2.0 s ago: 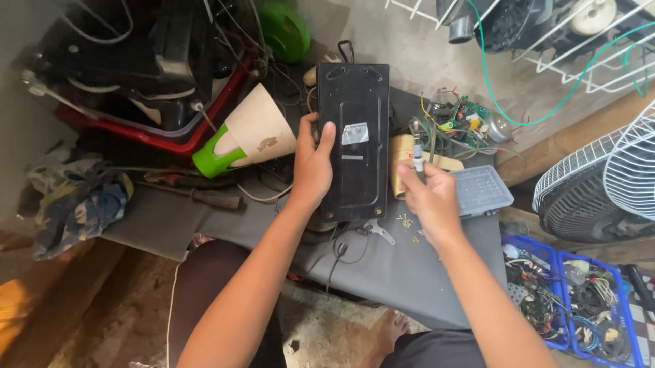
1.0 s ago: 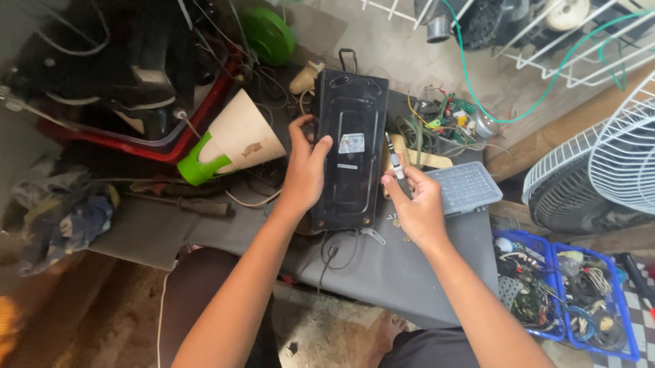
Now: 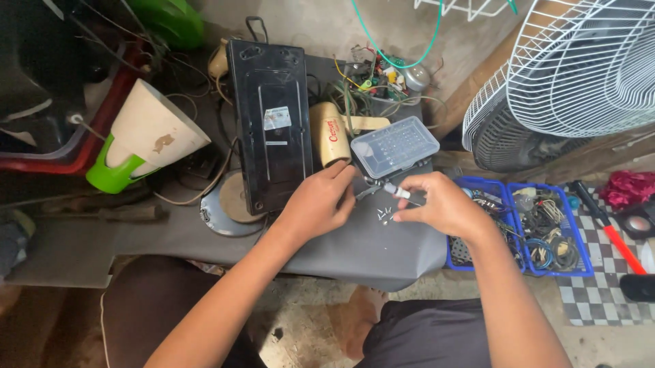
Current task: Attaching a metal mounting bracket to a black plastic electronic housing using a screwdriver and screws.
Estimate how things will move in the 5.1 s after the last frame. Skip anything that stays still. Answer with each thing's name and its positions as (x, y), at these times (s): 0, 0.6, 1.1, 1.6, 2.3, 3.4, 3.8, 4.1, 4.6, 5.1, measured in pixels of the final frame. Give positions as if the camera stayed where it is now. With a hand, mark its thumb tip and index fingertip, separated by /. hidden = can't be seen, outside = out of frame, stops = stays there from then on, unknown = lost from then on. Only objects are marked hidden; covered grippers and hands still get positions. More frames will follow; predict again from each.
precision screwdriver: (397, 191) (385, 194) (397, 174) (381, 165) (396, 184) (402, 164) (391, 163) (389, 163) (380, 181) (383, 184)
left hand: (347, 190)/(352, 186) (345, 188)/(353, 180) (342, 182)/(353, 167) (359, 182)/(365, 169) (354, 174)/(359, 177) (355, 177)/(357, 177) (360, 192)/(364, 175) (358, 197)/(362, 179) (351, 206)/(356, 197) (360, 210)/(363, 202)
right hand: (395, 216)/(397, 206) (381, 215)/(387, 212) (387, 192)/(389, 190) (368, 173)/(368, 187) (385, 214)/(390, 210) (384, 192)/(383, 182) (375, 186)/(370, 175) (373, 189)/(369, 175) (379, 195)/(379, 196) (383, 198)/(383, 198)

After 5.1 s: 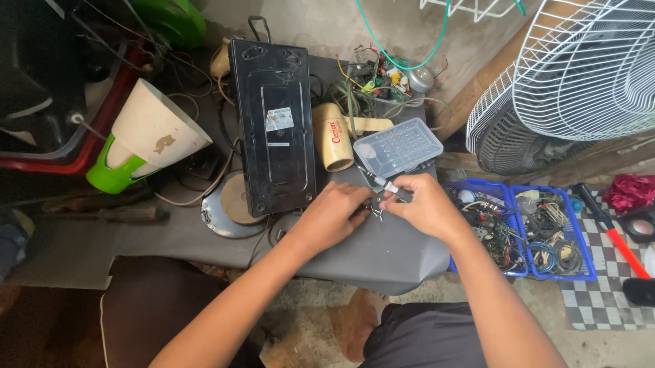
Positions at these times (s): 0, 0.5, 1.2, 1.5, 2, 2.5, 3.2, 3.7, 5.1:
precision screwdriver: (388, 186) (381, 188) (405, 166) (394, 152) (360, 134) (320, 103) (277, 106) (268, 120) (257, 123)
small silver screw: hidden hidden (381, 188) (370, 179) (330, 157) (285, 132) (251, 133) (248, 134) hidden
left hand: (364, 213)/(368, 205) (369, 217)/(369, 204) (380, 210)/(380, 185) (368, 191)/(369, 178) (319, 169)/(324, 165) (234, 140)/(204, 78) (231, 147)/(221, 100) (231, 147)/(219, 101) (239, 146)/(225, 99)
right hand: (387, 201)/(387, 201) (383, 207)/(386, 203) (383, 189)/(384, 177) (372, 180)/(373, 168) (335, 163)/(340, 148) (287, 135)/(296, 118) (253, 135)/(257, 121) (254, 135)/(255, 125) (247, 130)/(251, 128)

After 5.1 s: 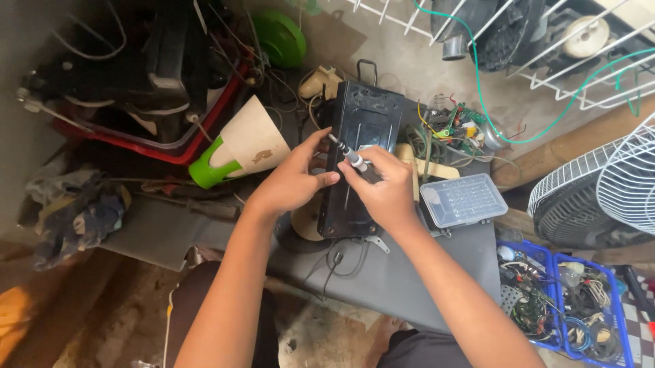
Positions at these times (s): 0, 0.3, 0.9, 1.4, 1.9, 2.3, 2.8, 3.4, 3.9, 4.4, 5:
precision screwdriver: (354, 158) (353, 159) (358, 163) (353, 162) (354, 160) (401, 141) (400, 166) (385, 175) (387, 170) (378, 172) (379, 167)
left hand: (332, 175)/(326, 129) (334, 174)/(328, 131) (333, 174)/(327, 131) (332, 175)/(328, 132) (334, 177)/(328, 133) (338, 175)/(330, 133) stops
right hand: (343, 163)/(348, 162) (341, 163)/(345, 161) (345, 164)/(349, 162) (347, 164)/(350, 160) (348, 164)/(353, 160) (405, 162)/(391, 152) (409, 172)/(417, 164) (397, 178)/(401, 171) (387, 168)/(396, 165) (389, 182)/(386, 183) (391, 168)/(388, 171)

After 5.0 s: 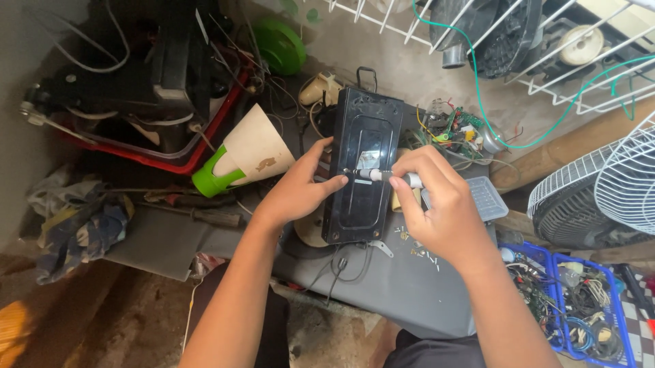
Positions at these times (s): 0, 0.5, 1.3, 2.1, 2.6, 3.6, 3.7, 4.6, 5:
precision screwdriver: (383, 176) (374, 174) (380, 175) (377, 178) (374, 178) (375, 178) (377, 176) (368, 177) (372, 179)
right hand: (395, 176)/(393, 180) (387, 181)/(383, 183) (382, 184)/(390, 152) (387, 182)/(381, 171) (378, 182)/(391, 177) (380, 183)/(383, 176) (383, 185)/(387, 167) (383, 186)/(385, 187) (377, 190)/(378, 175)

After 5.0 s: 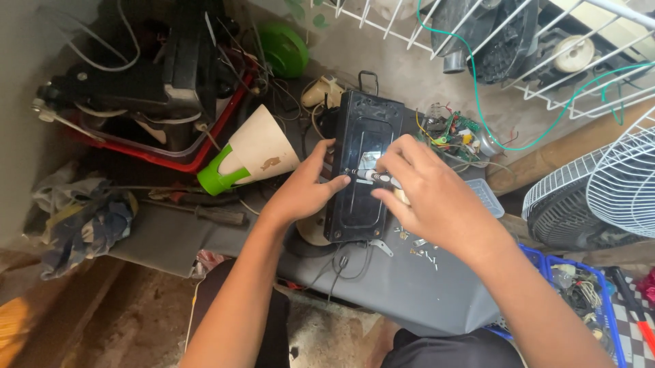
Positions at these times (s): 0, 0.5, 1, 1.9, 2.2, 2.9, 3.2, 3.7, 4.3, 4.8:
precision screwdriver: (376, 178) (374, 175) (373, 179) (368, 177) (361, 174) (362, 176) (359, 174) (365, 177) (415, 183) (431, 234)
left hand: (346, 178)/(337, 145) (348, 179)/(340, 145) (346, 179)/(338, 145) (350, 186)/(341, 144) (349, 186)/(340, 145) (351, 186)/(342, 148) (348, 186)/(339, 146) (352, 187)/(342, 148) (364, 186)/(346, 145) (382, 206)/(397, 173)
right hand: (380, 189)/(382, 174) (387, 163)/(398, 180) (382, 188)/(390, 185) (381, 185)/(376, 176) (385, 189)/(372, 179) (383, 194)/(374, 176) (381, 186)/(370, 173) (381, 185)/(378, 173) (419, 194)/(418, 188) (431, 243)/(431, 235)

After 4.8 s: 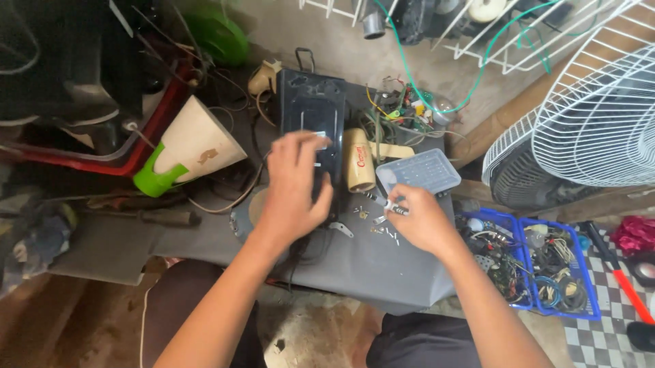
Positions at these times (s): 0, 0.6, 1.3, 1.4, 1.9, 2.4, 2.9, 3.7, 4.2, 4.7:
precision screwdriver: (387, 203) (386, 221) (389, 212) (398, 203) (386, 158) (376, 150) (356, 143) (343, 147) (341, 149) (342, 153)
small silver screw: hidden hidden hidden hidden (360, 179) (342, 166) (334, 148) hidden hidden hidden
left hand: (322, 178)/(329, 142) (357, 204)/(363, 202) (349, 195)/(361, 185) (348, 193)/(360, 175) (358, 182)/(360, 175) (336, 162)/(341, 164) (288, 147)/(286, 116) (301, 159)/(272, 118) stops
right hand: (387, 212)/(388, 205) (394, 231)/(395, 231) (395, 222)/(398, 221) (397, 210)/(399, 212) (362, 179)/(362, 181) (349, 168)/(345, 169) (336, 149)/(337, 146) (334, 148)/(336, 150) (337, 150)/(335, 149) (335, 152)/(331, 146)

